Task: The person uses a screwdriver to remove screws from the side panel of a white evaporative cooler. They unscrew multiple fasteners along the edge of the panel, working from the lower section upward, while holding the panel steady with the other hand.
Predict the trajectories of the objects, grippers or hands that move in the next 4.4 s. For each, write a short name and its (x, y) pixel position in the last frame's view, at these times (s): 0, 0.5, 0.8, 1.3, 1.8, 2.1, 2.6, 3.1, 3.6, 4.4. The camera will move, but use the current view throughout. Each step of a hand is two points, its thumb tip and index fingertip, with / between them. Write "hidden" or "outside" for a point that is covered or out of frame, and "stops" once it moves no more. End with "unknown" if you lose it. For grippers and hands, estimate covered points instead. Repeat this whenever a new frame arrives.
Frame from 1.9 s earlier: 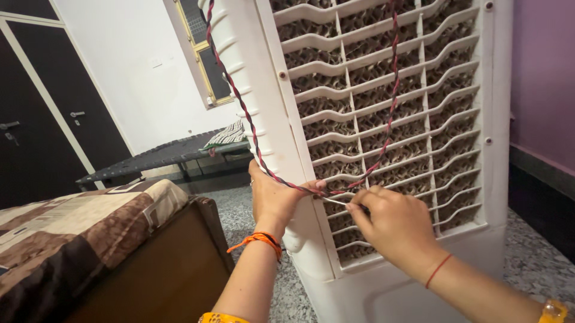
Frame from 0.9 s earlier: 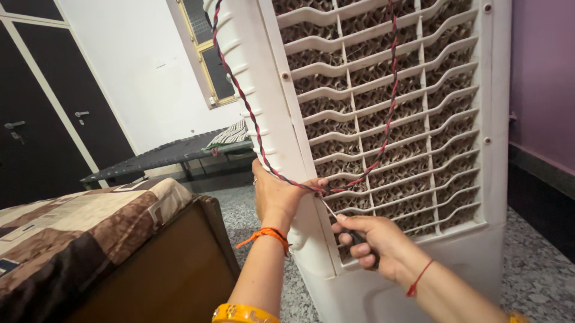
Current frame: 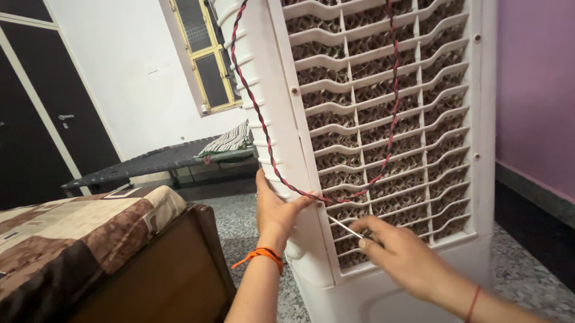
black-handled screwdriver: (361, 237) (337, 232) (340, 233) (343, 236) (343, 236) (343, 236) (324, 236) (309, 238) (348, 234) (338, 192)
right hand: (364, 247)/(356, 231) (341, 245)/(333, 221) (343, 248)/(336, 223) (344, 247)/(339, 226) (345, 248)/(338, 222) (344, 247)/(336, 222) (322, 242)/(320, 245) (315, 237)/(306, 257) (352, 230)/(342, 250) (340, 200)/(345, 184)

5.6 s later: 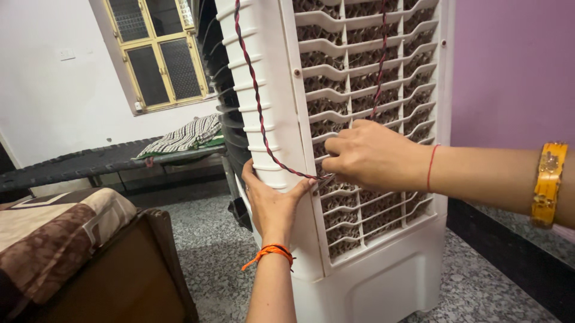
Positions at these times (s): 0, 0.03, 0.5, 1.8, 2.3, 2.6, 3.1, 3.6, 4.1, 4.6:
black-handled screwdriver: (331, 179) (331, 180) hidden (340, 183) (337, 184) (335, 184) (331, 183) (362, 196) (339, 214) (338, 212)
right hand: (338, 181)/(342, 170) (338, 180)/(342, 170) (325, 179)/(327, 178) (347, 185)/(355, 174) (342, 190)/(353, 183) (344, 195)/(344, 189) (340, 181)/(343, 172) (370, 201)/(364, 193) (347, 223)/(339, 208) (342, 218)/(336, 205)

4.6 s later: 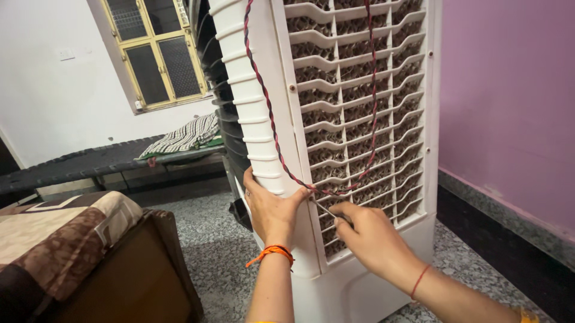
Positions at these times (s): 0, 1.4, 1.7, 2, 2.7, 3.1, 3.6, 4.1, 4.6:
black-handled screwdriver: (334, 215) (334, 213) (341, 216) (352, 215) (360, 215) (366, 215) (371, 215) (345, 237) (256, 178)
small metal screw: (311, 198) (313, 202) (308, 202) hidden hidden hidden hidden (305, 221) (303, 215)
left hand: (309, 192)/(251, 172) (305, 210)/(317, 206) (304, 204)/(311, 204) (313, 210)/(302, 208) (309, 211)/(307, 209) (290, 222)/(287, 217) (297, 210)/(298, 209) (307, 223)/(322, 230) (305, 188)/(223, 174)
right hand: (339, 221)/(333, 208) (347, 225)/(334, 210) (358, 232)/(346, 215) (359, 228)/(348, 211) (366, 224)/(355, 209) (374, 225)/(360, 207) (379, 225)/(364, 209) (342, 243)/(337, 229) (308, 209)/(312, 208)

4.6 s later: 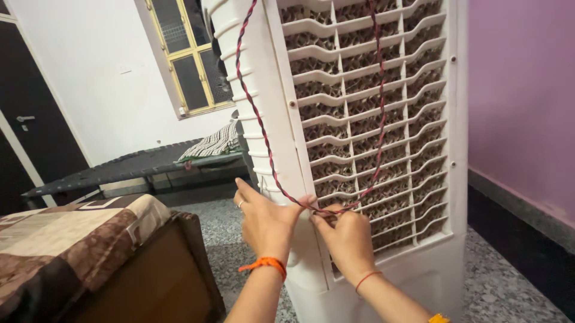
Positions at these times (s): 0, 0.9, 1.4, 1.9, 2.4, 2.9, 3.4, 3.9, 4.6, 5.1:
black-handled screwdriver: (263, 186) (251, 205) (250, 208) stops
small metal screw: (313, 223) (310, 213) (311, 210) (309, 210) (310, 210) (310, 211) (311, 211) (312, 211) hidden hidden
left hand: (311, 197)/(234, 181) (319, 195)/(259, 187) (318, 196)/(255, 184) stops
right hand: (315, 218)/(321, 217) (314, 219)/(317, 212) (312, 210)/(321, 218) (313, 217)/(315, 212) (312, 211)/(316, 209) (312, 216)/(318, 210) (313, 217)/(316, 213) (314, 215)/(318, 214) (311, 213)/(313, 203) (321, 217)/(319, 215)

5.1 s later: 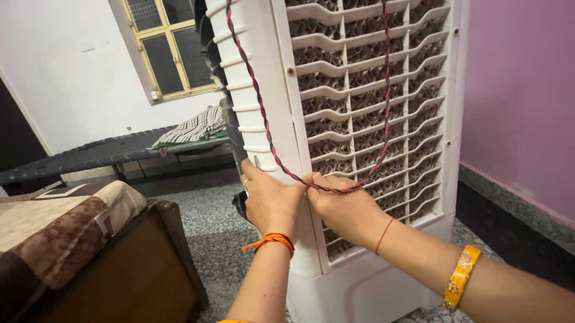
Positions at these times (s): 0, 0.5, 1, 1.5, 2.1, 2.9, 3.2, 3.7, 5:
black-handled screwdriver: (243, 193) (242, 194) (242, 193) (243, 193) (243, 192) (243, 192) (243, 193) (234, 190) outside
left hand: (312, 176)/(246, 165) (315, 174)/(248, 164) (311, 174)/(247, 163) (311, 176)/(245, 162) (313, 176)/(246, 162) (307, 180)/(246, 163) (312, 180)/(246, 163) (301, 177)/(241, 164) outside
right hand: (320, 197)/(317, 195) (313, 186)/(319, 193) (313, 188)/(317, 188) (315, 188)/(316, 187) (315, 191)/(314, 189) (320, 193)/(315, 185) (314, 194)/(324, 193) (331, 229)/(332, 222) outside

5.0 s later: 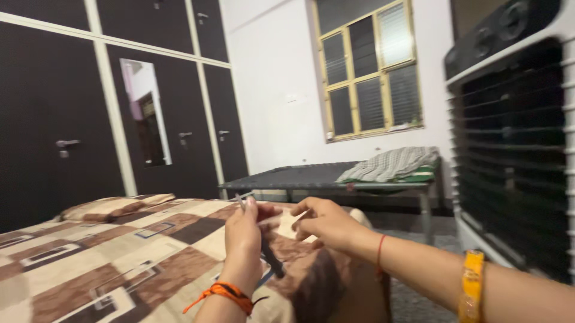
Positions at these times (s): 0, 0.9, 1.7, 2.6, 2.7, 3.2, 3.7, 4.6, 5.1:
black-handled screwdriver: (267, 251) outside outside outside outside outside outside outside outside
left hand: (248, 199)/(270, 208) outside outside/(485, 118) outside/(500, 109) outside/(502, 109) outside/(503, 111) outside/(504, 115) outside outside
right hand: (300, 227)/(294, 215) outside outside outside outside outside outside outside outside

